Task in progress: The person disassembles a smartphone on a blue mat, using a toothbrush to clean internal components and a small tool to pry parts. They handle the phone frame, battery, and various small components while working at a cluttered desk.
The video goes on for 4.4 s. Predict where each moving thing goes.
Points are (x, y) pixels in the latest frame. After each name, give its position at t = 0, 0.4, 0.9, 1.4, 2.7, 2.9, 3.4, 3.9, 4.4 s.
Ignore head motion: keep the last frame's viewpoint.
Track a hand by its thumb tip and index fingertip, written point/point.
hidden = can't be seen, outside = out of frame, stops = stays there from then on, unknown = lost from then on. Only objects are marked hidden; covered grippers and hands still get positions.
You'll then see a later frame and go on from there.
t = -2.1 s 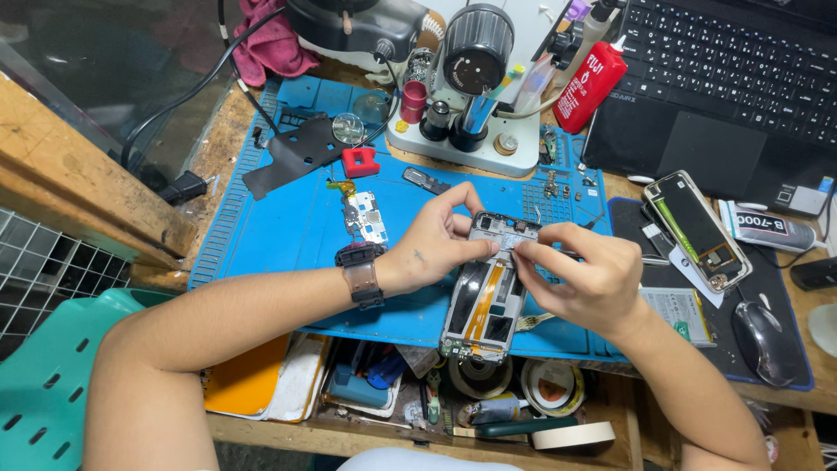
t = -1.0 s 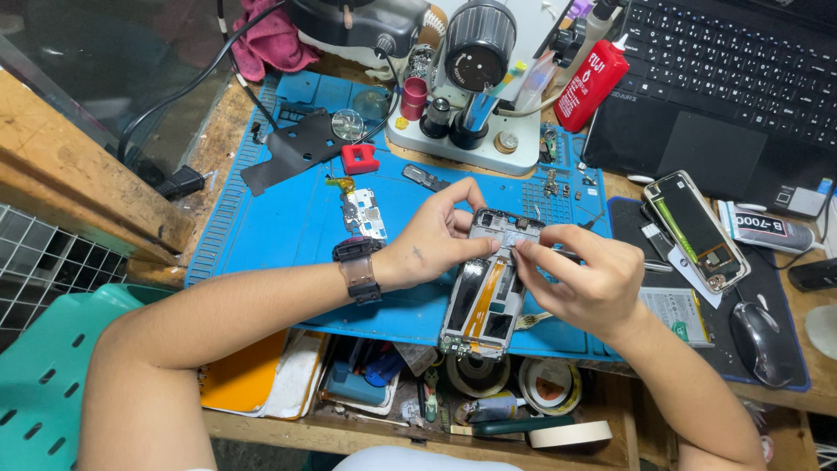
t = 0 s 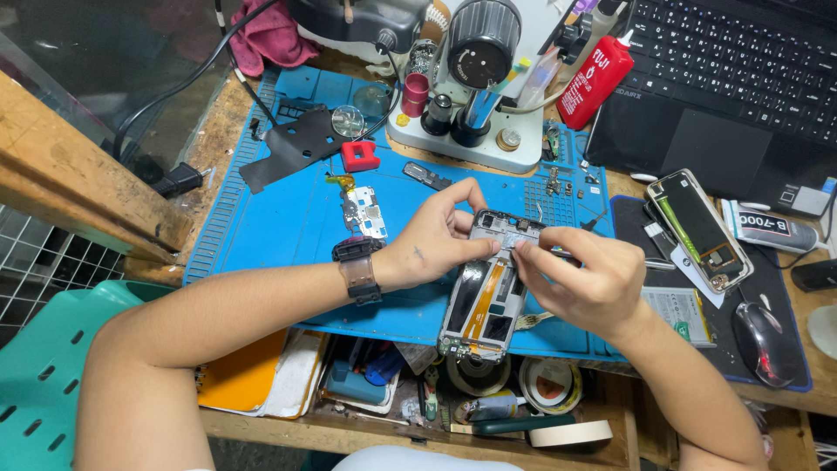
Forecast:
opened smartphone frame with orange flex cable: (489, 287) (490, 287) (488, 284) (492, 278) (494, 279) (492, 279) (494, 278) (494, 276) (476, 266)
slim metal utility knife: (591, 254) (596, 252) (597, 270) hidden (594, 263) (585, 265) (585, 264) hidden hidden
left hand: (496, 244)/(480, 219) (495, 247)/(479, 221) (493, 241)/(477, 216) (492, 238)/(475, 213) (493, 239)/(477, 214) (495, 238)/(478, 211) (495, 236)/(478, 209) (496, 233)/(482, 209) (498, 220)/(506, 201)
right hand: (522, 251)/(525, 243) (530, 240)/(533, 234) (528, 247)/(525, 234) (528, 239)/(533, 232) (529, 237)/(533, 229) (521, 244)/(525, 234) (522, 243)/(525, 236) (536, 229)/(540, 221) (591, 222)/(583, 210)

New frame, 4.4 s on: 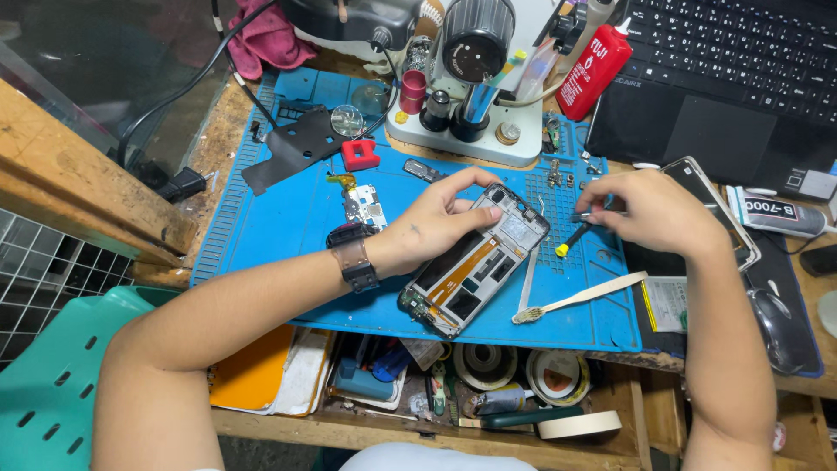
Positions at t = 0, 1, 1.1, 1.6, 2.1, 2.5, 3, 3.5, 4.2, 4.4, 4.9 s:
opened smartphone frame with orange flex cable: (475, 260) (455, 261) (454, 261) (446, 263) (447, 266) (449, 265) (454, 267) (458, 262) (453, 259) (454, 257) (467, 235)
cream toothbrush: (582, 296) (565, 221) (551, 233) (549, 232) (544, 243) (573, 192) (540, 216) (572, 204) (577, 231) (577, 216) (614, 174)
left hand: (495, 213)/(503, 195) (479, 253)/(515, 197) (479, 253)/(515, 199) (470, 253)/(507, 200) (473, 256)/(507, 209) (470, 254)/(508, 208) (483, 260)/(519, 203) (482, 253)/(522, 203) (476, 249)/(517, 197) (478, 248)/(518, 191) (485, 227)/(515, 161)
right hand: (590, 214)/(582, 202) (581, 229)/(556, 216) (570, 236)/(546, 222) (576, 237)/(541, 228) (565, 243)/(531, 237) (579, 207)/(556, 197) (565, 226)/(531, 219) (591, 210)/(564, 204) (594, 236)/(568, 235) (592, 223)/(565, 218) (618, 180)/(603, 179)

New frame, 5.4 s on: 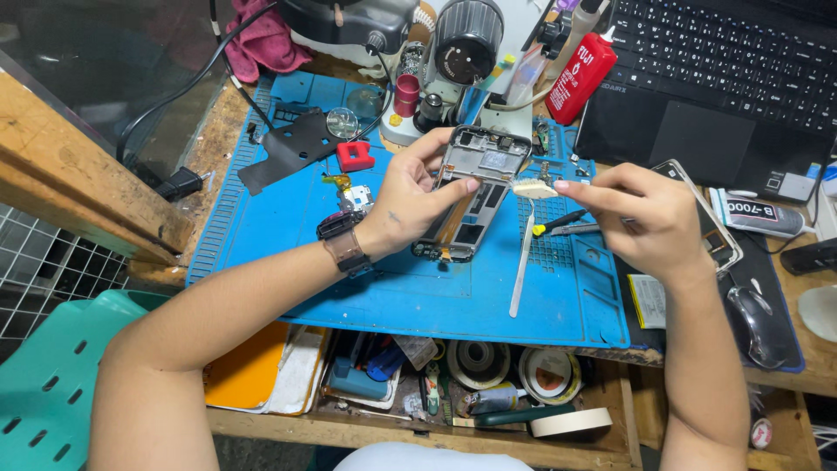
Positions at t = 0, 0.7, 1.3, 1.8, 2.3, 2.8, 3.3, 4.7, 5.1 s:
opened smartphone frame with orange flex cable: (471, 194) (469, 192) (465, 194) (472, 197) (469, 199) (468, 198) (480, 201) (484, 206) (488, 202)
cream toothbrush: (573, 191) (538, 225) (548, 199) (543, 194) (533, 201) (539, 226) (512, 227) (523, 228) (531, 222)
left hand: (473, 185)/(473, 137) (472, 182)/(469, 136) (470, 183)/(467, 141) (478, 186)/(475, 145) (473, 186)/(470, 144) (472, 185)/(469, 140) (468, 170)/(489, 157) (467, 163)/(497, 161) (467, 163)/(499, 162)
right hand: (602, 204)/(564, 183) (568, 227)/(526, 219) (577, 215)/(533, 196) (562, 213)/(526, 191) (552, 220)/(516, 196) (544, 240)/(501, 228) (523, 245)/(477, 226) (530, 244)/(486, 224) (530, 232)/(491, 219)

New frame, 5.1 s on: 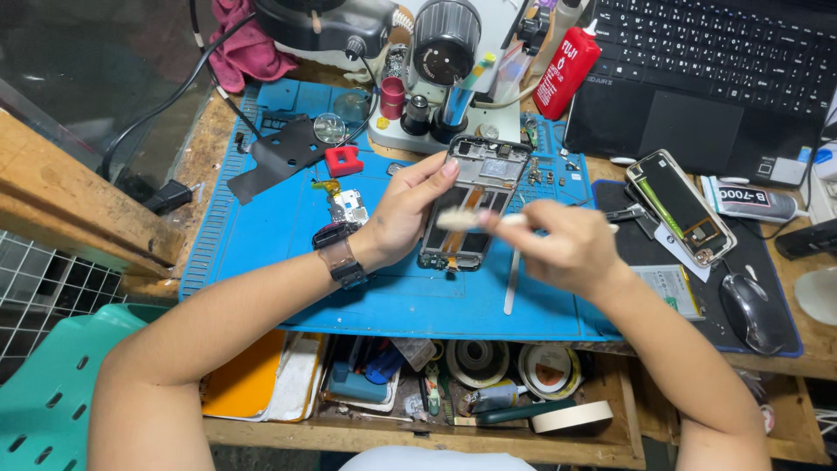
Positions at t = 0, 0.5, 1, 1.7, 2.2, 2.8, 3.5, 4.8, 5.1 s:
opened smartphone frame with orange flex cable: (473, 203) (471, 208) (479, 212) (472, 215) (483, 212) (462, 205) (486, 206) (514, 158) (528, 216)
cream toothbrush: (517, 221) (500, 258) (521, 234) (540, 237) (556, 241) (513, 260) (505, 258) stops
left hand: (450, 165)/(482, 162) (474, 216)/(482, 185) (479, 225)/(485, 196) (479, 218)/(486, 190) (485, 241)/(496, 215) (474, 235)/(475, 191) (480, 203)/(489, 192) (454, 197)/(469, 126) (459, 229)/(497, 176)
right hand: (517, 231)/(477, 219) (533, 267)/(486, 254) (521, 234)/(539, 228) (516, 233)/(548, 237) (534, 205)/(558, 226) (494, 241)/(502, 241) (514, 226)/(505, 216) (687, 141)/(690, 130) (698, 171)/(699, 150)

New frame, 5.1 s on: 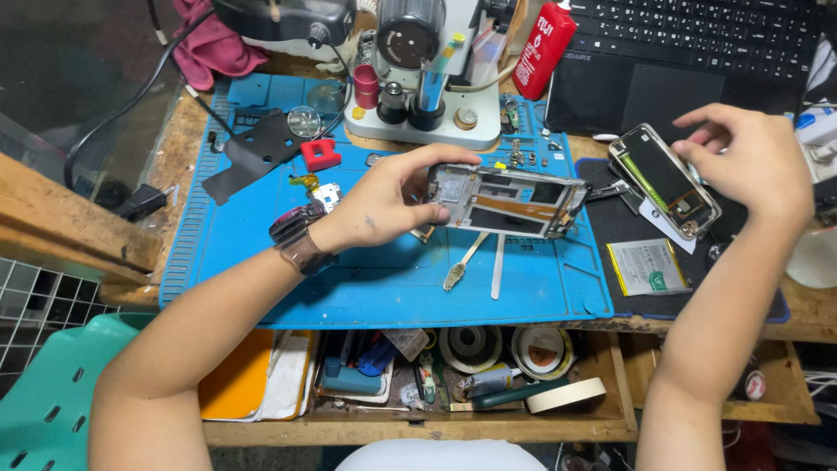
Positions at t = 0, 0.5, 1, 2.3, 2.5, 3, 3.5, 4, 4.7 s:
opened smartphone frame with orange flex cable: (507, 201) (489, 224) (470, 203) (434, 194) (431, 192) (435, 187) (439, 187) (434, 189) (446, 196)
cream toothbrush: (473, 247) (473, 247) (476, 250) (521, 232) (543, 194) (557, 163) (555, 182) (541, 193) (541, 188)
left hand: (438, 218)/(473, 162) (449, 213)/(467, 186) (438, 173)/(450, 130) (414, 151)/(417, 123) (412, 148)/(414, 120) (410, 145)/(413, 118) (414, 145)/(419, 118) (412, 148)/(415, 120) (404, 144)/(406, 124)
right hand: (681, 145)/(683, 124) (527, 188)/(513, 187) (534, 202)/(523, 189) (539, 245)/(524, 232) (556, 203)/(552, 190) (560, 174)/(565, 165) (554, 195)/(554, 184) (543, 205)/(542, 193) (514, 244)/(504, 225)

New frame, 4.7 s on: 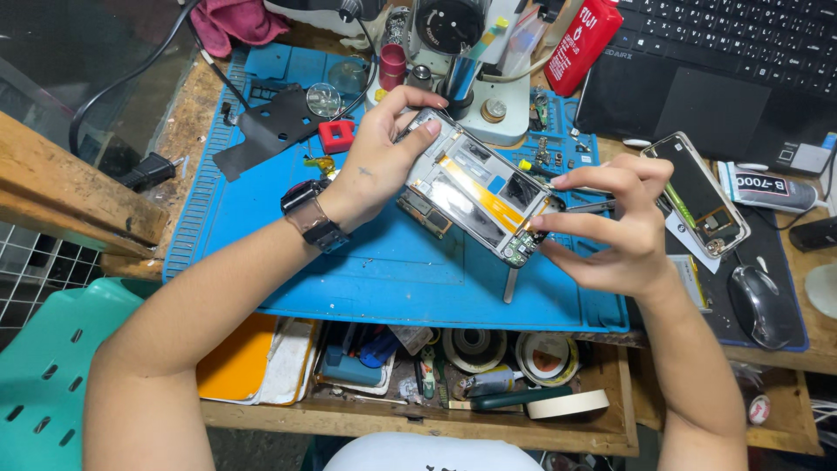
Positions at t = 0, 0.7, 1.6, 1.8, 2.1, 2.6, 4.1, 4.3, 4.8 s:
opened smartphone frame with orange flex cable: (479, 187) (484, 193) (480, 214) (481, 214) (483, 215) (482, 217) (469, 201) (463, 209) (473, 214)
left hand: (438, 127)/(443, 106) (442, 131)/(451, 115) (451, 145)/(461, 132) (452, 147)/(462, 134) (452, 147)/(462, 133) (453, 149)/(463, 136) (493, 266)/(514, 265) (495, 261)/(504, 258) (500, 261)/(516, 258)
right hand: (545, 244)/(540, 224) (535, 244)/(546, 236) (528, 268)/(540, 260) (526, 266)/(540, 260) (531, 265)/(536, 268) (525, 268)/(540, 265) (525, 258)/(531, 266) (525, 260)/(532, 268) (518, 261)/(531, 266)

